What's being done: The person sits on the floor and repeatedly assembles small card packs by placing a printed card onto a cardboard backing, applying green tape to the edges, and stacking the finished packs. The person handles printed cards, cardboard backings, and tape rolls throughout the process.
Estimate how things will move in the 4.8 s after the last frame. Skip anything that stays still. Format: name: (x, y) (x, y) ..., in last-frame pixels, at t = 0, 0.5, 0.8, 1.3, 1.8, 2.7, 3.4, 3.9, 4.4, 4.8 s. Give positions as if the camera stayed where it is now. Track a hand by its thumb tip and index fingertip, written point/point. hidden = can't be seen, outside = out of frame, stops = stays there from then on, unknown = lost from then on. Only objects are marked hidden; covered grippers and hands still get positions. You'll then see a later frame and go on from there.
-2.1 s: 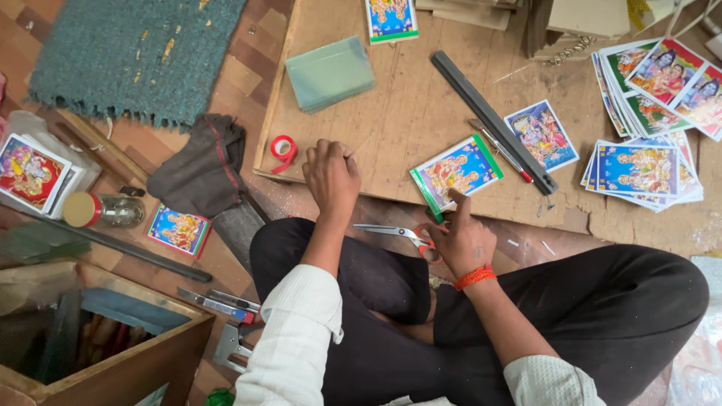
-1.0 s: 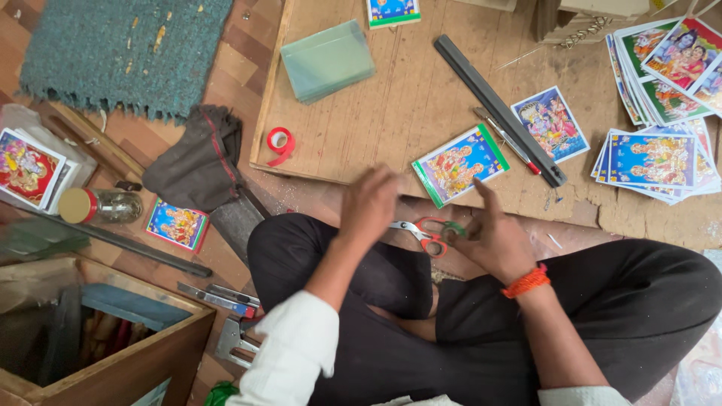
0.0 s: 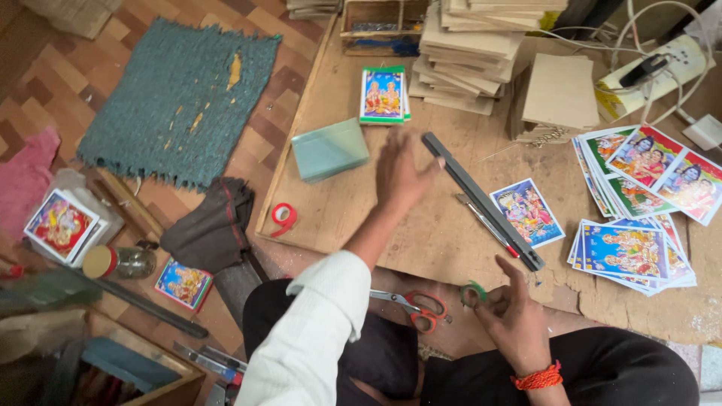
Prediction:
green tape roll: (473, 295) (487, 285) (499, 274) stops
brown cardboard backing: (562, 90) (579, 85) (544, 114) (420, 250) (394, 247) (397, 244) stops
blue printed deity card: (624, 250) (624, 250) (624, 250) (625, 251) (479, 240) (409, 244) (409, 245) (409, 244) stops
left hand: (443, 160)/(420, 128) (544, 98)/(527, 106) (486, 139)/(483, 138) (380, 240)/(378, 236) (364, 244)/(362, 229) (376, 248)/(366, 225) stops
right hand: (469, 299)/(500, 260) (495, 282)/(503, 270) (537, 276)/(549, 260) (625, 263)/(668, 232) (493, 232)/(503, 208) (437, 247)/(453, 224) (439, 248)/(452, 225) (439, 247)/(453, 225) (449, 239)/(454, 225) (493, 254)/(498, 242)

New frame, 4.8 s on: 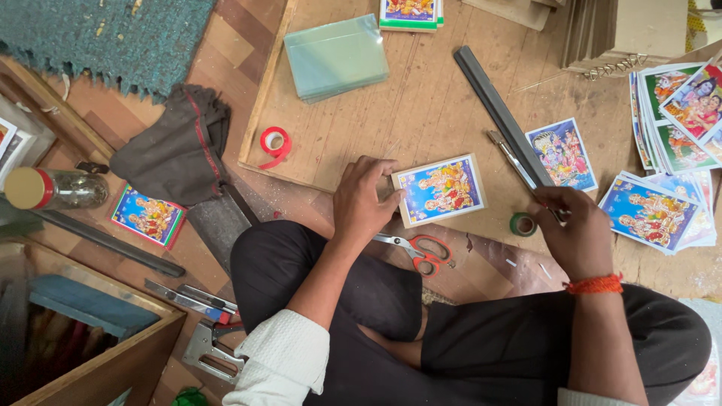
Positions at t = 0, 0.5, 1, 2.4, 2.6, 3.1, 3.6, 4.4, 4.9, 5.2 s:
green tape roll: (522, 224) (523, 225) (468, 252) (416, 256) (417, 257) (417, 258) (421, 252) (426, 254) stops
left hand: (401, 192)/(393, 167) (402, 191)/(393, 166) (450, 276)/(452, 255) (396, 181)/(392, 181) (397, 182)/(393, 182) (396, 182)/(394, 182) (396, 179)/(390, 159) (416, 223)/(407, 169) (369, 173)/(367, 171) (378, 187)/(375, 183)
right hand: (533, 207)/(540, 193) (534, 229)/(542, 217) (480, 265)/(483, 246) (408, 263)/(411, 240) (410, 263)/(412, 239) (410, 262)/(411, 239) (416, 258)/(414, 233) (420, 261)/(414, 232) (424, 266)/(444, 220) (423, 270)/(446, 217)

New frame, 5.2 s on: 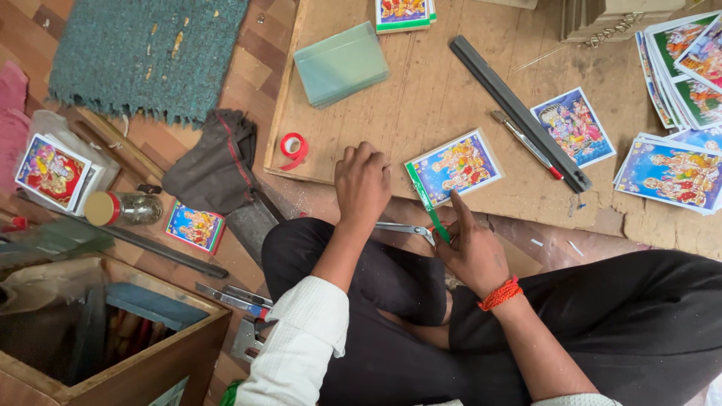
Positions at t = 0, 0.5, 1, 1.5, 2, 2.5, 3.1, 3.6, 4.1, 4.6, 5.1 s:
green tape roll: (444, 233) (443, 235) (442, 234) (439, 243) (479, 215) (464, 275) (466, 268) (473, 235) (478, 237) hidden hidden
brown cardboard backing: (453, 169) (453, 169) (453, 169) (453, 169) (453, 168) (450, 193) (469, 177) (469, 167) hidden hidden hidden
blue printed deity card: (453, 169) (453, 169) (453, 169) (453, 169) (453, 167) (450, 192) (466, 177) (467, 170) stops
left hand: (387, 171)/(384, 166) (409, 221)/(419, 212) (413, 221)/(423, 214) (409, 214)/(418, 204) (430, 209)/(421, 188) (419, 182)/(426, 151) (438, 214)/(449, 184) (470, 248)/(467, 228) (429, 193)/(427, 192) (423, 182)/(418, 182) (422, 182)/(417, 183)
right hand: (437, 243)/(455, 191) (437, 244)/(456, 189) (438, 244)/(455, 191) (439, 247)/(462, 189) (485, 215)/(505, 166) (470, 278)/(473, 231) (474, 269)/(484, 216) (481, 246)/(494, 211) (474, 242)/(473, 229) (477, 237)/(466, 218) (475, 237)/(465, 218)

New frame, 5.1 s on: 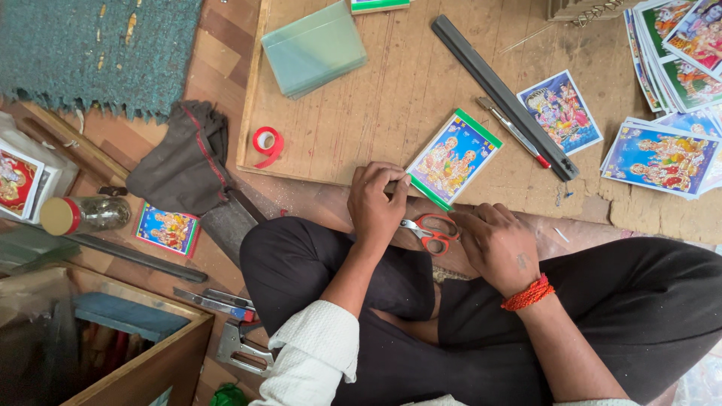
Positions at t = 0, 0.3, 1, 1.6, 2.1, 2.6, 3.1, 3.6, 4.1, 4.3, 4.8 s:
green tape roll: hidden hidden hidden hidden (464, 226) (462, 230) (458, 233) (474, 223) (477, 213) (477, 215) (486, 206)
left hand: (407, 178)/(402, 178) (407, 176)/(401, 179) (407, 172)/(392, 150) (432, 204)/(406, 161) (375, 176)/(374, 170) (432, 226)/(439, 219) (435, 222)/(441, 218) (398, 181)/(397, 171) (434, 208)/(437, 175) (440, 210)/(437, 179) (458, 206)/(442, 155)
right hand: (463, 233)/(453, 213) (462, 233)/(452, 213) (463, 236)/(449, 215) (464, 243)/(450, 221) (464, 240)/(488, 180) (464, 244)/(485, 181) (456, 244)/(477, 186) (477, 229)/(514, 178) (482, 218)/(525, 169) (483, 221)/(526, 172) (495, 213)/(542, 168)

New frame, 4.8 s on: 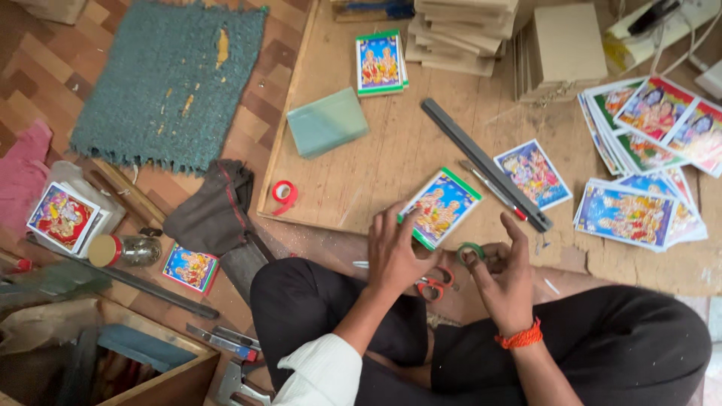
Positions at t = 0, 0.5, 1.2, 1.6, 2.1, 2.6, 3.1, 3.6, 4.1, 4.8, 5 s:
green tape roll: (470, 254) (466, 253) (496, 250) (508, 242) stops
blue printed deity card: (440, 209) (377, 53) (378, 72) stops
brown cardboard backing: (570, 42) (570, 42) (586, 32) (494, 102) (423, 206) (419, 206) (419, 206) (414, 210) (415, 209) (419, 215) (419, 216)
blue printed deity card: (625, 215) (625, 215) (625, 215) (624, 212) (641, 198) (638, 185) (580, 193) (424, 212) (422, 211) (425, 217) (426, 218)
left hand: (436, 249)/(420, 204) (421, 88)/(379, 61) (541, 70)/(531, 72) (438, 133)/(429, 130) (388, 210)/(386, 209) (459, 227)/(447, 225) (524, 211)/(520, 189) (375, 224)/(368, 200) (391, 232)/(383, 211) (395, 239)/(391, 218) (394, 237)/(387, 212)
right hand: (468, 255)/(505, 217) (471, 256)/(502, 213) (517, 243)/(515, 227) (599, 220)/(611, 195) (657, 212)/(671, 200) (662, 199)/(675, 193) (616, 204)/(623, 199) (422, 200)/(417, 173) (454, 206)/(453, 182) (454, 213)/(458, 194) (454, 213)/(458, 195)

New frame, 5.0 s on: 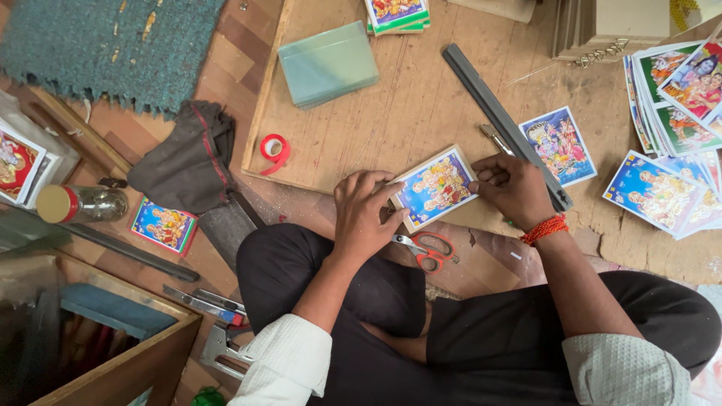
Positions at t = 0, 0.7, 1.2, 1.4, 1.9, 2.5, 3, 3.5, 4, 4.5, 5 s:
left hand: (404, 212)/(400, 184) (418, 229)/(397, 178) (415, 223)/(392, 177) (414, 224)/(394, 178) (401, 210)/(391, 179) (396, 206)/(387, 177) (393, 205)/(386, 178) (405, 209)/(383, 175) (417, 229)/(390, 173) (415, 229)/(391, 179) (417, 232)/(390, 182)
right hand: (471, 187)/(477, 167) (475, 198)/(477, 170) (474, 197)/(478, 169) (473, 197)/(477, 169) (479, 191)/(480, 170) (479, 185)/(482, 174) (495, 186)/(494, 179) (527, 219)/(537, 200) stops

